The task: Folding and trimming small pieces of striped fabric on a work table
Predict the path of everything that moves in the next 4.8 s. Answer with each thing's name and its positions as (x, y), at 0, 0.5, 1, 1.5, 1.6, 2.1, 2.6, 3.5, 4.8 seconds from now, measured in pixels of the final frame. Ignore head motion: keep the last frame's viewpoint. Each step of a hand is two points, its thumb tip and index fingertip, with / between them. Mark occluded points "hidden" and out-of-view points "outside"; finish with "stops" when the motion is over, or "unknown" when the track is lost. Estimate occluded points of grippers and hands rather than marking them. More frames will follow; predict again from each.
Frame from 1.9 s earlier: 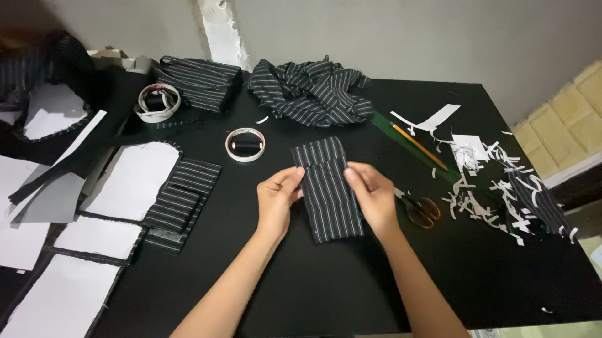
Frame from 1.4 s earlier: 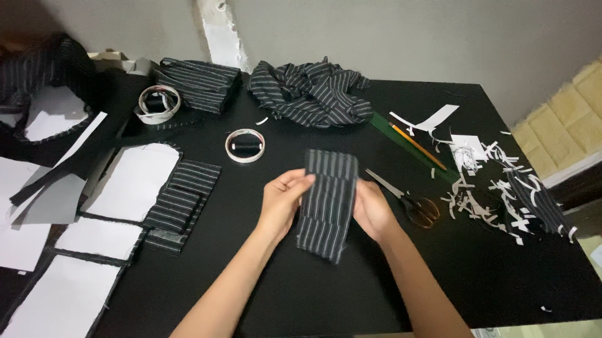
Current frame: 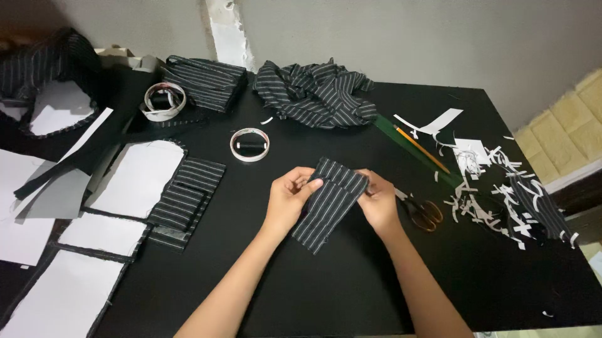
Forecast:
small folded striped fabric piece: (328, 205) (328, 212) (332, 219) (334, 228) (334, 228) (332, 223) (335, 227) (316, 195) (327, 206)
left hand: (322, 182)/(321, 173) (326, 187)/(329, 187) (333, 190)/(334, 191) (332, 194)/(330, 196) (335, 195)/(333, 195) (328, 189)/(326, 191) (335, 192)/(331, 197) (294, 171)/(294, 175) (325, 183)/(326, 174)
right hand: (351, 182)/(347, 175) (337, 189)/(341, 187) (347, 190)/(348, 194) (347, 188)/(349, 195) (347, 188)/(349, 197) (341, 190)/(344, 195) (357, 177)/(355, 186) (443, 173)/(437, 170) (336, 188)/(331, 188)

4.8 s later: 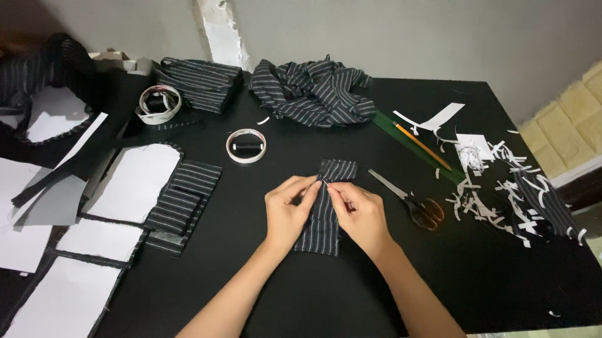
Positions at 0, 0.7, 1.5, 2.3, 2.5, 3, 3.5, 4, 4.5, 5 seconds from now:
small folded striped fabric piece: (323, 208) (332, 213) (333, 219) (323, 201) (320, 196) (330, 204) (336, 205) (331, 213) (334, 215) (328, 215)
left hand: (320, 184)/(321, 176) (330, 191)/(334, 187) (330, 197)/(327, 189) (304, 174)/(303, 183) (300, 173)/(300, 183) (306, 177)/(306, 187) (317, 184)/(317, 185) (325, 187)/(327, 187) (323, 189)/(326, 191) (323, 189)/(326, 186)
right hand: (331, 189)/(326, 190) (337, 189)/(334, 195) (355, 182)/(344, 179) (471, 171)/(475, 179) (449, 160)/(446, 165) (342, 177)/(338, 183) (350, 176)/(340, 188) (343, 182)/(342, 166) (354, 173)/(350, 178) (358, 178)/(351, 176)

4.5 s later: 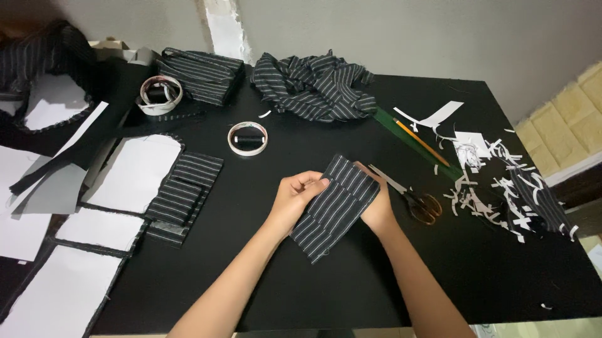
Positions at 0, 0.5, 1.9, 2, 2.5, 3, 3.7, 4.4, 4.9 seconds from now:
small folded striped fabric piece: (335, 207) (329, 208) (334, 223) (334, 221) (337, 213) (329, 206) (336, 209) (335, 216) (336, 217)
left hand: (326, 182)/(328, 183) (326, 182)/(328, 178) (333, 193)/(333, 193) (334, 191)/(332, 191) (332, 186)/(332, 185) (326, 178)/(327, 179) (333, 185)/(336, 185) (329, 189)/(328, 192) (331, 190)/(331, 190)
right hand: (355, 167)/(351, 172) (359, 172)/(352, 170) (346, 178)/(347, 190) (345, 177)/(341, 187) (341, 182)/(338, 179) (345, 180)/(344, 173) (344, 173)/(343, 177) (352, 174)/(362, 186) (356, 173)/(348, 177)

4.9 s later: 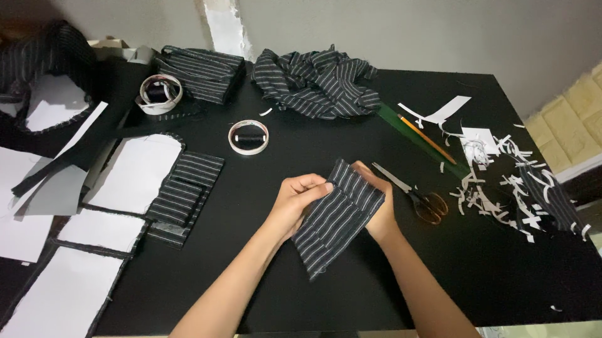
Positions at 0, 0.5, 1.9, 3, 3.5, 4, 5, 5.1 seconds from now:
small folded striped fabric piece: (338, 217) (339, 220) (313, 183) (329, 205) (332, 209) (323, 201) stops
left hand: (333, 189)/(333, 190) (333, 189)/(329, 193) (297, 162)/(297, 162) (328, 181)/(332, 183) (334, 185)/(338, 186) (323, 180)/(328, 178) (324, 179)/(325, 176) (320, 178)/(321, 174)
right hand: (358, 172)/(351, 176) (365, 171)/(356, 174) (420, 152)/(417, 153) (339, 179)/(335, 182) (346, 179)/(335, 184) (337, 183)/(330, 184) (338, 183)/(329, 177) (337, 183)/(328, 176)

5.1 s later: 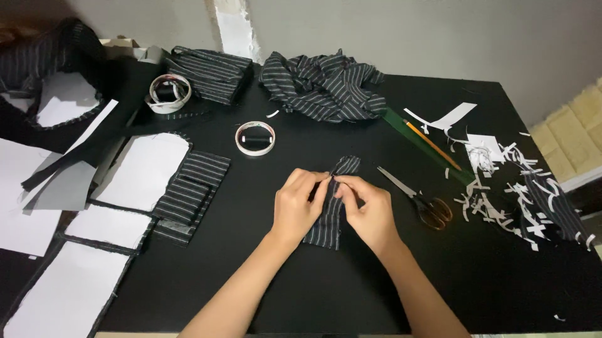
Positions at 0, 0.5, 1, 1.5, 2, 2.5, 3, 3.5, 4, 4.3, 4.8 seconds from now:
scissors with brown handles: (419, 197) (419, 197) (419, 197) (419, 197) (419, 197) (419, 197) (419, 197) (419, 197) (419, 197) (419, 197) (405, 166)
left hand: (327, 181)/(328, 177) (330, 185)/(335, 183) (334, 189)/(336, 186) (335, 201)/(337, 191) (335, 197)/(339, 192) (329, 177)/(330, 174) (331, 180)/(337, 181) (332, 183)/(340, 185) (332, 180)/(335, 179) (321, 172)/(319, 168) (315, 172)/(313, 170)
right hand: (343, 186)/(335, 178) (342, 193)/(331, 187) (349, 189)/(341, 194) (354, 189)/(344, 188) (353, 191)/(344, 192) (343, 184)/(341, 186) (344, 188)/(341, 187) (346, 188)/(339, 190) (344, 183)/(339, 182) (343, 181)/(341, 191) (400, 167)/(408, 164)

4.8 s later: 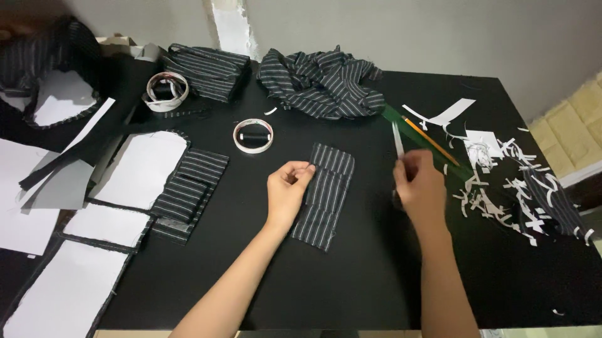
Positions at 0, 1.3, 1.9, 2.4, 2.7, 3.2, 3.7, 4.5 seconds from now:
small folded striped fabric piece: (324, 197) (322, 206) (322, 205) (323, 207) (323, 207) (327, 196) (340, 212) (325, 192)
scissors with brown handles: (403, 161) (334, 182) (333, 182) (332, 181) (330, 180) (397, 170) (404, 182) (404, 182)
left hand: (313, 169)/(311, 167) (316, 175)/(317, 174) (318, 174)/(318, 173) (321, 176)/(321, 174) (323, 176)/(323, 175) (311, 167)/(313, 163) (337, 185)/(337, 180) (309, 163)/(312, 160)
right hand: (398, 163)/(406, 160) (332, 185)/(333, 178) (330, 185)/(331, 178) (329, 186)/(330, 179) (328, 184)/(329, 177) (396, 175)/(397, 177) (365, 171)/(353, 168) (457, 154)/(456, 160)

